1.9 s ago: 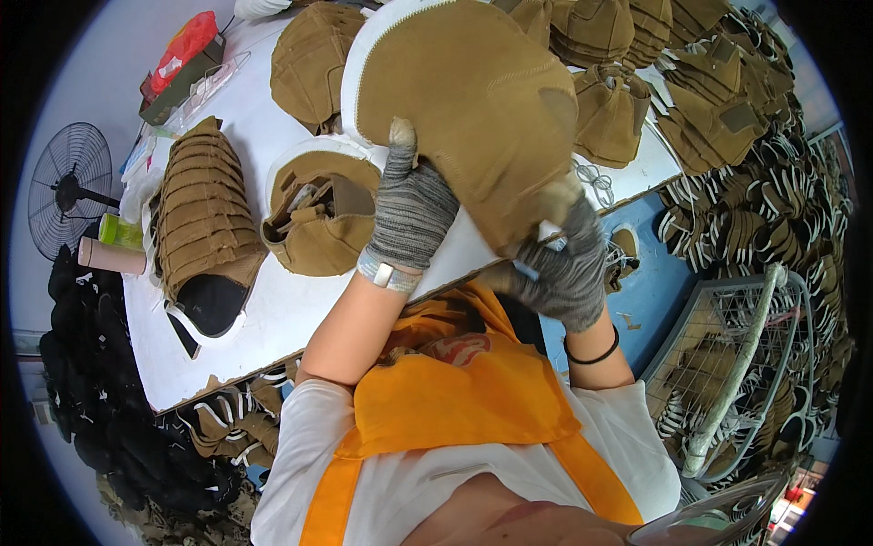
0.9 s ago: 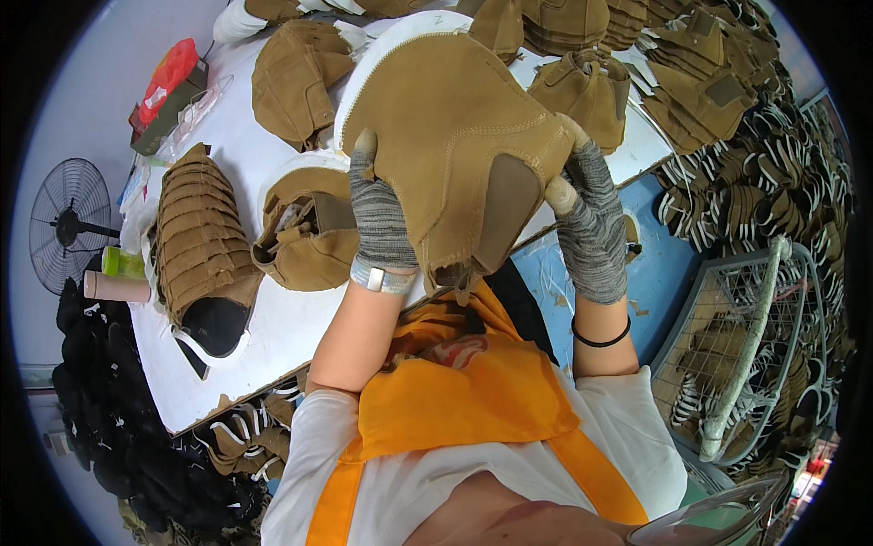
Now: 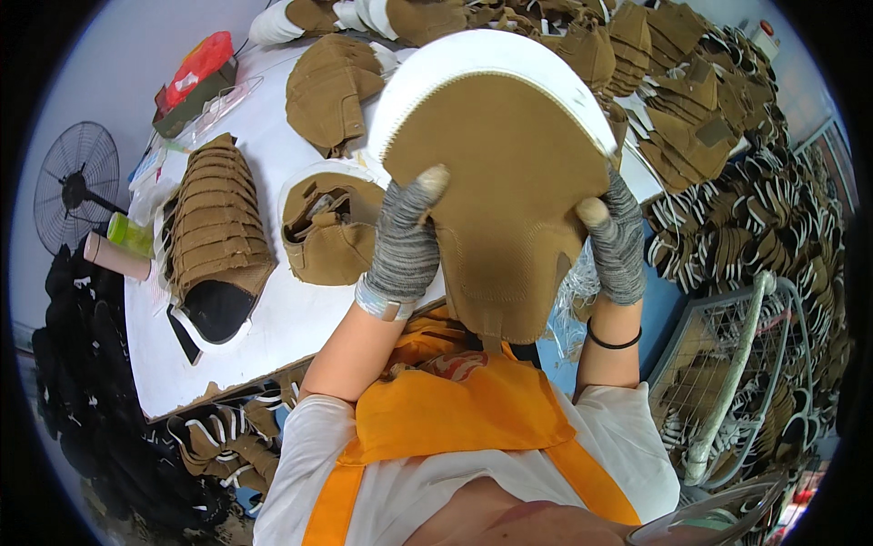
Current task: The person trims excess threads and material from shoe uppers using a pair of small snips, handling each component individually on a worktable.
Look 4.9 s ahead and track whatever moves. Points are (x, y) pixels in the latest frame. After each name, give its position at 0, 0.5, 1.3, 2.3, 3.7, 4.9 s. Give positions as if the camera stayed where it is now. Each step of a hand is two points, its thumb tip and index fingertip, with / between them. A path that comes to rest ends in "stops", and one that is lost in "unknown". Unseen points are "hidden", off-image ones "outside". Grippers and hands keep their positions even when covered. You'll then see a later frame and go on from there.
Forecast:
brown suede shoe upper with white toe edge: (498, 177) (346, 192) (335, 217) (326, 215) (313, 224) (313, 224)
brown suede shoe upper with white toe edge: (331, 91) (331, 91) (331, 91) (331, 91) (410, 98) (510, 163)
left hand: (427, 170)/(449, 151) (271, 205)/(268, 174) (279, 232)/(270, 216) (353, 249)/(301, 208) (302, 294)/(226, 238) (473, 189)/(479, 166)
right hand: (588, 195)/(578, 162) (410, 141)/(398, 131) (388, 178)/(392, 171) (343, 241)/(368, 174) (477, 77)/(474, 73) (571, 142)/(561, 125)

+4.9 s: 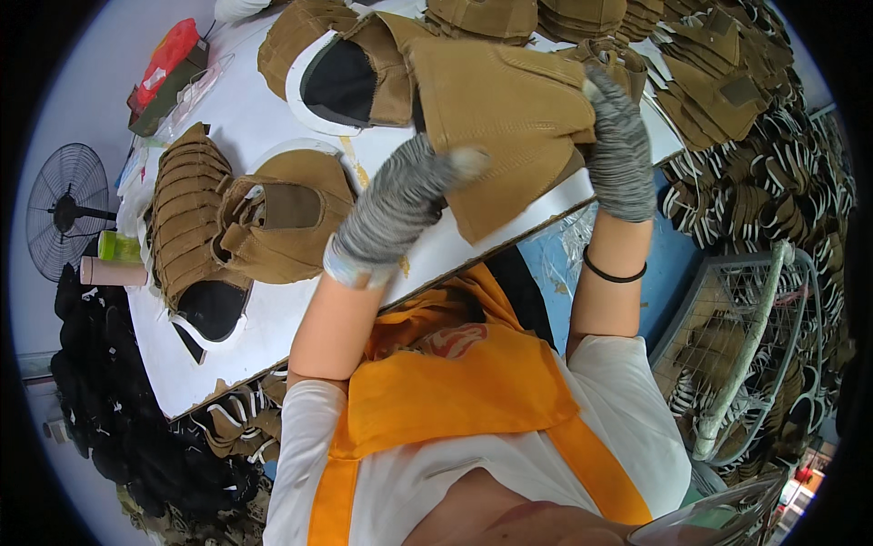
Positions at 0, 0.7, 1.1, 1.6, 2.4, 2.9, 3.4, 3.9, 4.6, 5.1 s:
brown suede shoe upper with white toe edge: (502, 126) (444, 121) (437, 126) (429, 127) (429, 129) (424, 128) (418, 128) (419, 130) (411, 127) (428, 133)
small pink-handled thread snips: hidden hidden (636, 107) (507, 136) (501, 142) (497, 134) (494, 155) (483, 150) (481, 144) (538, 142)
left hand: (459, 160)/(465, 129) (410, 169)/(418, 130) (484, 215)/(455, 167) (453, 193)/(445, 165) (447, 204)/(447, 139) (448, 204)/(441, 143) (410, 189)/(437, 129) (424, 191)/(437, 143) (416, 184)/(436, 150) (456, 190)/(444, 154)
right hand: (579, 94)/(565, 74) (523, 133)/(526, 120) (611, 112)/(618, 89) (505, 157)/(517, 105) (484, 170)/(502, 111) (486, 160)/(501, 111) (486, 180)/(495, 131) (481, 179)/(488, 130) (484, 167)/(487, 130) (497, 161)/(532, 116)

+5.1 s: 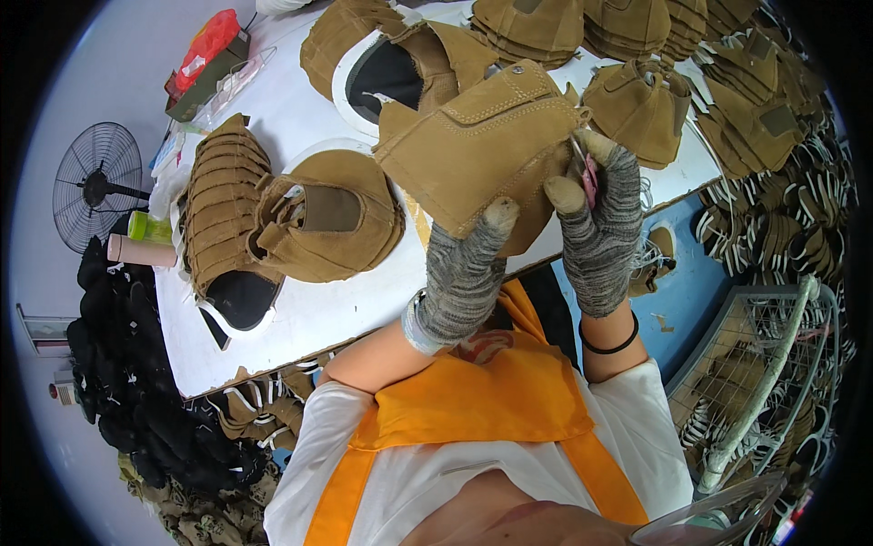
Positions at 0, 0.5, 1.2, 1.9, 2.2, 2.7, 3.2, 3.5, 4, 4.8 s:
brown suede shoe upper with white toe edge: (477, 150) (483, 162) (493, 192) (504, 215) (502, 209) (493, 211) (483, 216) (487, 213) (479, 204) (452, 149)
small pink-handled thread snips: (585, 169) (599, 162) (630, 209) (619, 257) (613, 235) (607, 231) (599, 244) (601, 249) (603, 232) (638, 240)
left hand: (501, 209)/(489, 170) (514, 215)/(501, 175) (427, 198)/(460, 162) (422, 206)/(453, 184) (386, 192)/(460, 175) (386, 206)/(460, 184) (421, 220)/(446, 197) (420, 215)/(447, 195) (419, 207)/(447, 186) (434, 220)/(433, 163)
right hand: (543, 184)/(580, 139) (547, 161)/(574, 129) (583, 196)/(588, 176) (583, 250)/(586, 235) (582, 228)/(580, 218) (573, 223)/(575, 212) (560, 235)/(568, 223) (561, 239)/(569, 227) (561, 225)/(573, 209) (580, 235)/(604, 185)

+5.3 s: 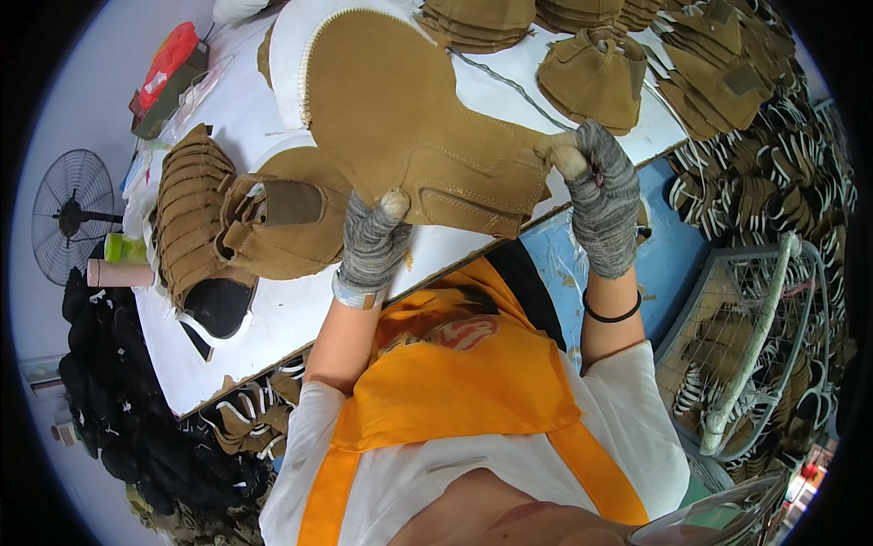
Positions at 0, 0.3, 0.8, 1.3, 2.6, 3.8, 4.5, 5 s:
brown suede shoe upper with white toe edge: (416, 130) (428, 140) (410, 124) (419, 119) (399, 116) (429, 142) (267, 197) (296, 194)
small pink-handled thread snips: (596, 173) (586, 126) (590, 144) (593, 162) (583, 167) (569, 133) (330, 118) (376, 145)
left hand: (392, 201)/(392, 146) (376, 179)/(401, 147) (361, 170)/(387, 139) (360, 157)/(392, 126) (338, 167)/(383, 131) (372, 181)/(386, 140) (238, 246)/(226, 225) (237, 239)/(234, 222)
right hand: (554, 148)/(552, 144) (529, 127)/(529, 146) (555, 144)/(552, 149) (559, 159)/(539, 172) (552, 163)/(516, 155) (532, 153)/(518, 129) (324, 141)/(323, 135) (363, 149)/(373, 145)

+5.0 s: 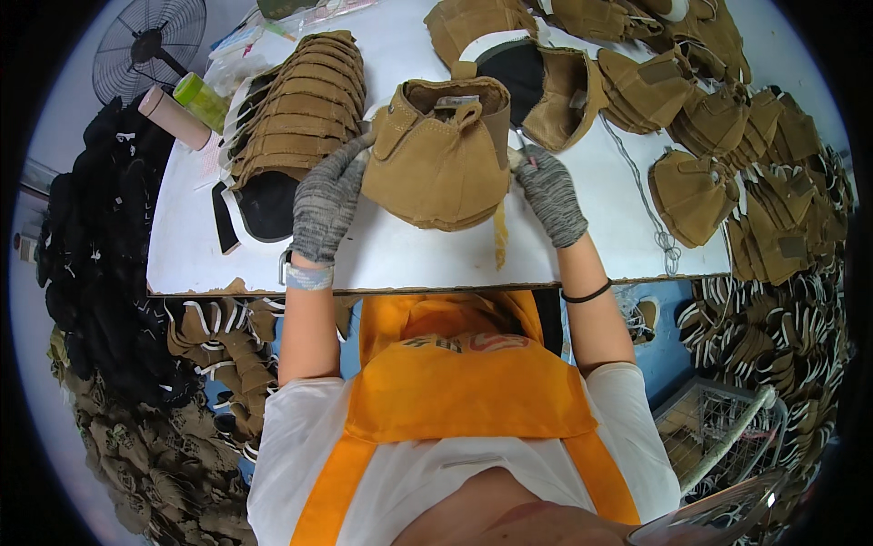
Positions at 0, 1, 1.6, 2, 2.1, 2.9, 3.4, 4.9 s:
brown suede shoe upper with black lining: (535, 87) (535, 87) (581, 103) (642, 159) (644, 172) (643, 177) (625, 181) (637, 166)
small pink-handled thread snips: (525, 153) (596, 124) (661, 143) (667, 169) (669, 176) (678, 244) (657, 232) hidden
left hand: (366, 153)/(363, 137) (444, 176)/(386, 96) (435, 201)/(368, 147) (583, 146)/(610, 154) (584, 133)/(611, 152) (586, 166)/(602, 171) (585, 183)/(594, 184) (578, 178)/(591, 166)
right hand: (516, 150)/(519, 151) (550, 104)/(571, 86) (635, 128)/(655, 113) (622, 211)/(634, 191) (608, 227)/(622, 203) (650, 208)/(673, 191) (654, 214)/(662, 197) (680, 214)/(662, 222)

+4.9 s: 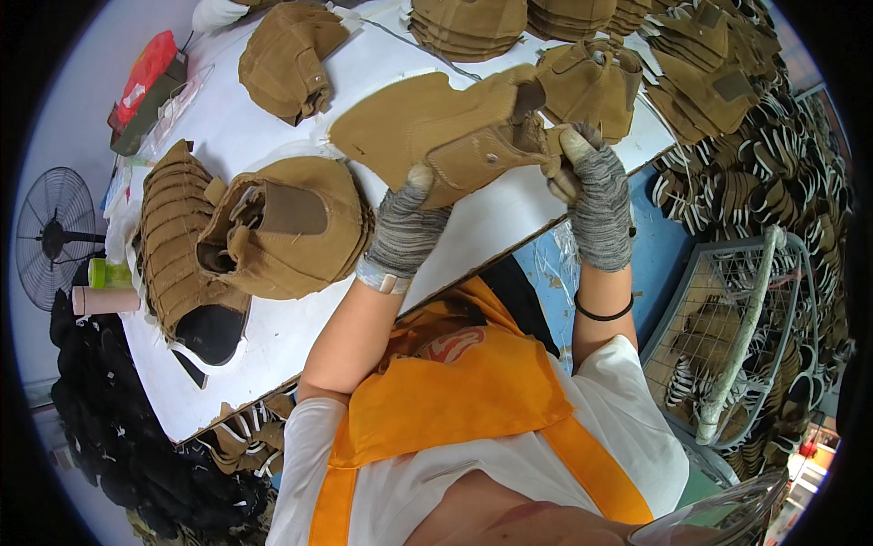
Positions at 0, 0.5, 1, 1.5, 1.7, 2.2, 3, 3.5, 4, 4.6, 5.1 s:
brown suede shoe upper with black lining: (443, 132) (433, 129) (454, 138) (455, 153) (455, 149) (446, 148) (439, 146) (429, 147) (419, 146) (420, 146) (439, 150)
small pink-handled thread snips: hidden hidden hidden hidden (513, 232) (518, 185) (582, 155) (503, 160) (506, 162) (496, 117) (482, 68)
left hand: (417, 168)/(443, 133) (383, 157)/(423, 123) (429, 220)/(456, 221) (453, 225)/(464, 206) (461, 220)/(460, 206) (476, 213)/(470, 207) (469, 203)/(465, 199) (470, 203)/(472, 193) (466, 197)/(472, 191) (458, 197)/(472, 196) (460, 202)/(471, 201)
right hand: (568, 129)/(552, 149) (562, 138)/(538, 163) (517, 154)/(502, 157) (473, 225)/(474, 204) (481, 221)/(482, 201) (477, 188)/(487, 180) (557, 147)/(551, 170) (473, 157)/(474, 164) (473, 157)/(485, 157) (455, 118)/(470, 98) (459, 84)/(464, 101)

